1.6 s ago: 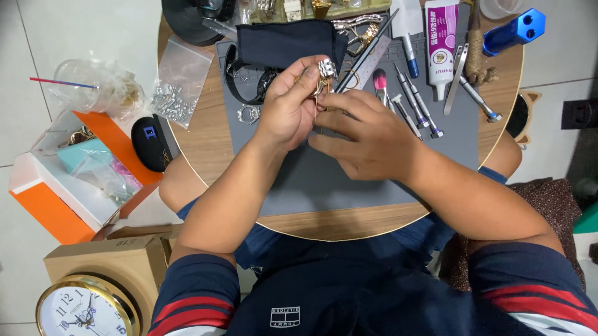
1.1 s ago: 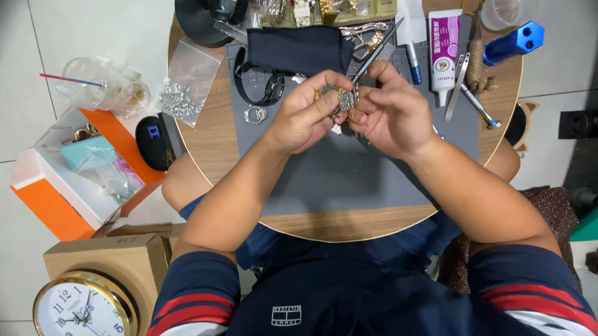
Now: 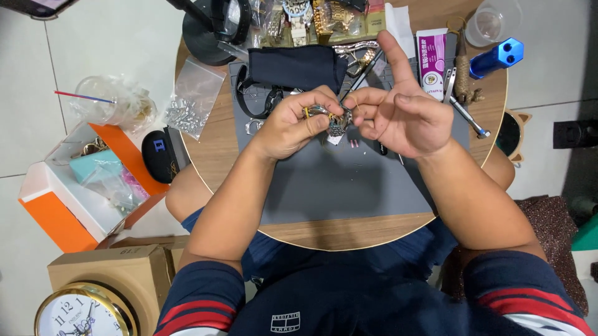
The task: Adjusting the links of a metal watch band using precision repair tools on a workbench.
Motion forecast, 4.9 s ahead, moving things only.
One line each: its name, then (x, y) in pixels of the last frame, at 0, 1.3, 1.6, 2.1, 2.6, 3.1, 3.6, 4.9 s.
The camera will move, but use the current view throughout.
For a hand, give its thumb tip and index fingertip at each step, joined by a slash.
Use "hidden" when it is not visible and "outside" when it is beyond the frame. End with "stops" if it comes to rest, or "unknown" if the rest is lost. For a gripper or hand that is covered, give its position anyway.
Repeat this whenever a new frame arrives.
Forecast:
metal link wristwatch: (334, 119) (334, 116) (335, 113) (330, 110) (325, 102) (330, 99) (339, 103) (330, 94)
left hand: (327, 119)/(341, 113) (324, 113)/(336, 107) (329, 108)/(340, 105) (337, 106)/(343, 97) (328, 99)/(331, 74) (332, 106)/(330, 66) (340, 108)/(344, 69) (329, 99)/(329, 62)
right hand: (396, 98)/(380, 37) (412, 122)/(398, 36) (416, 119)/(403, 32) (359, 108)/(406, 41) (338, 137)/(370, 79) (333, 138)/(362, 80) (343, 131)/(378, 61) (362, 106)/(381, 47)

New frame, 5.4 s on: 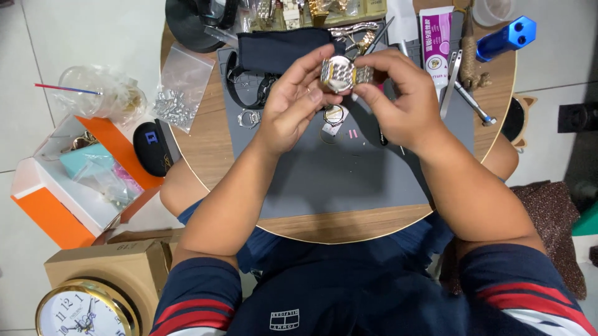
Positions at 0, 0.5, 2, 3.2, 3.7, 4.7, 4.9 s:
metal link wristwatch: (342, 74) (375, 38) (344, 85) (281, 59) (300, 65) (312, 66) (324, 74)
left hand: (321, 90)/(329, 50) (327, 84)/(328, 54) (338, 96)/(335, 72) (266, 48)/(286, 26) (292, 60)/(305, 34) (312, 71)/(321, 62) (327, 84)/(332, 77)
right hand: (359, 84)/(358, 64) (400, 38)/(394, 31) (367, 83)/(352, 80) (353, 85)/(365, 78) (357, 73)/(358, 79) (364, 83)/(364, 85) (370, 68)/(372, 76)

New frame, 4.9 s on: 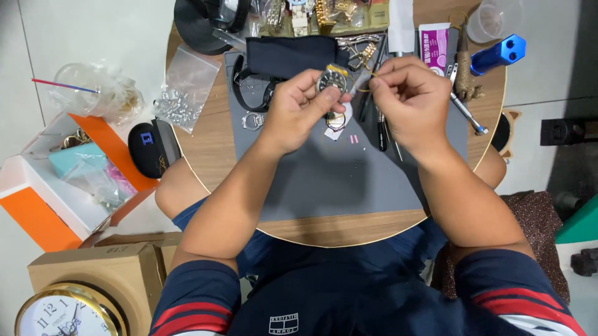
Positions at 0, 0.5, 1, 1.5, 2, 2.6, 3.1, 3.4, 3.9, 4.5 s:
metal link wristwatch: (333, 82) (345, 106) (344, 105) (343, 100) (343, 101) (346, 111) (348, 109) (350, 106) (349, 107) (347, 111)
yellow rubber band: (366, 79) (359, 93) (352, 101) (356, 102) (353, 100) (353, 99) (348, 97) (349, 96) (345, 97) (346, 101)
left hand: (336, 92)/(339, 85) (351, 113)/(357, 101) (349, 117)/(345, 100) (347, 107)/(354, 84) (349, 108)/(351, 84) (346, 125)/(345, 96) (344, 119)/(346, 96) (342, 111)/(346, 93) (341, 109)/(350, 103) (344, 114)/(353, 115)
right hand: (375, 79)/(377, 86) (367, 95)/(370, 101) (356, 109)/(359, 115) (355, 126)/(353, 128) (351, 125)/(347, 125) (348, 134)/(346, 139) (348, 134)/(348, 135) (355, 133)/(358, 130) (353, 124)/(356, 129) (352, 120)/(356, 130)

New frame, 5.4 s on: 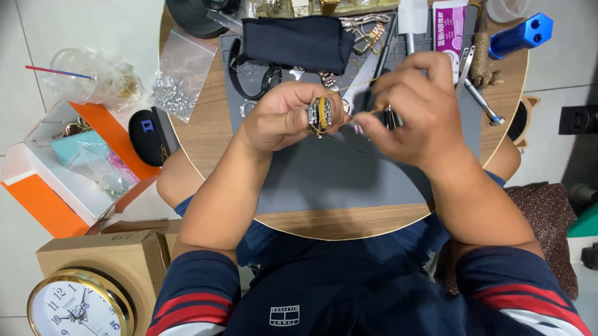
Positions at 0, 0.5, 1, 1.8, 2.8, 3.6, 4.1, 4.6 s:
metal link wristwatch: (320, 115) (314, 129) (315, 127) (324, 126) (343, 112) (343, 90) stops
yellow rubber band: (351, 119) (354, 155) (366, 118) (367, 127) (365, 107) (355, 99) stops
left hand: (303, 118)/(332, 123) (299, 126)/(328, 138) (300, 131)/(326, 129) (310, 128)/(337, 129) (350, 121)/(355, 108) (346, 96)/(353, 71) (349, 108)/(355, 80) (342, 103)/(357, 75)
right hand: (353, 112)/(387, 109) (411, 190)/(407, 183) (453, 83)/(423, 108) (489, 92)/(379, 69) (402, 147)/(347, 102) (357, 117)/(365, 124) (355, 130)/(364, 127) (356, 136)/(360, 124)

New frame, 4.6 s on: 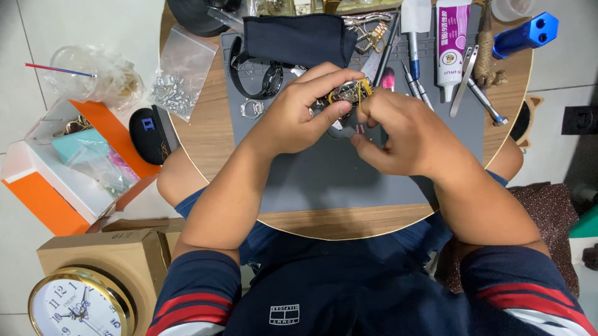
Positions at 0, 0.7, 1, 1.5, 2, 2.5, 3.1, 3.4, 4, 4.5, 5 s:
metal link wristwatch: (348, 92) (348, 85) (340, 91) (333, 109) (324, 111) (328, 113) (351, 117) (353, 111) (355, 103) (349, 100) (341, 82)
yellow rubber band: (361, 98) (357, 99) (347, 120) (354, 133) (348, 137) (367, 108) (373, 101) (372, 98) (361, 95) (361, 98) (350, 93)
left hand: (346, 103)/(361, 76) (337, 99)/(352, 67) (327, 96)/(352, 78) (314, 109)/(351, 97) (306, 112)/(343, 99) (314, 116)/(343, 98) (341, 115)/(353, 99) (350, 114)/(358, 82) (358, 103)/(349, 106) (353, 101)/(360, 80) (342, 85)/(346, 64)
right hand: (359, 136)/(363, 125) (364, 115)/(367, 110) (358, 143)/(364, 141) (370, 159)/(357, 152) (371, 164)/(366, 159) (466, 93)/(422, 17) (440, 122)/(406, 26) (414, 132)/(399, 35) (368, 140)/(366, 61) (371, 122)/(366, 79) (362, 126)/(355, 123)

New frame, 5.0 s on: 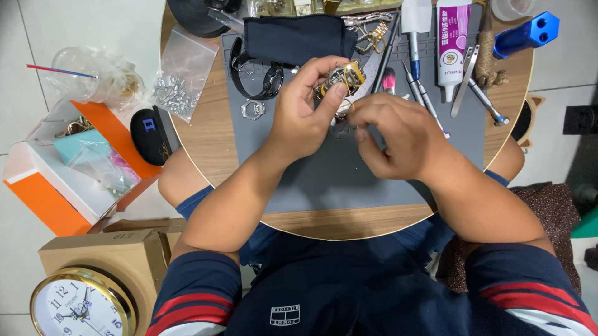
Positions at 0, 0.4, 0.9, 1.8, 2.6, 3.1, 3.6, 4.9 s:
metal link wristwatch: (342, 82) (348, 90) (336, 97) (337, 118) (343, 121) (335, 108) (338, 99) (347, 102)
yellow rubber band: (350, 93) (362, 100) (345, 108) (359, 132) (371, 112) (353, 105) (350, 89) hidden
left hand: (342, 85)/(346, 64) (341, 95)/(354, 72) (320, 98)/(345, 82) (324, 119)/(352, 106) (341, 126)/(351, 112) (347, 118)/(346, 102) (354, 101)/(350, 85) (357, 106)/(358, 92)
right hand: (363, 126)/(356, 123) (378, 100)/(376, 93) (366, 126)/(356, 112) (371, 133)/(368, 140) (445, 137)/(362, 105) (382, 150)/(349, 96) (347, 144)/(342, 76) (371, 104)/(358, 87)

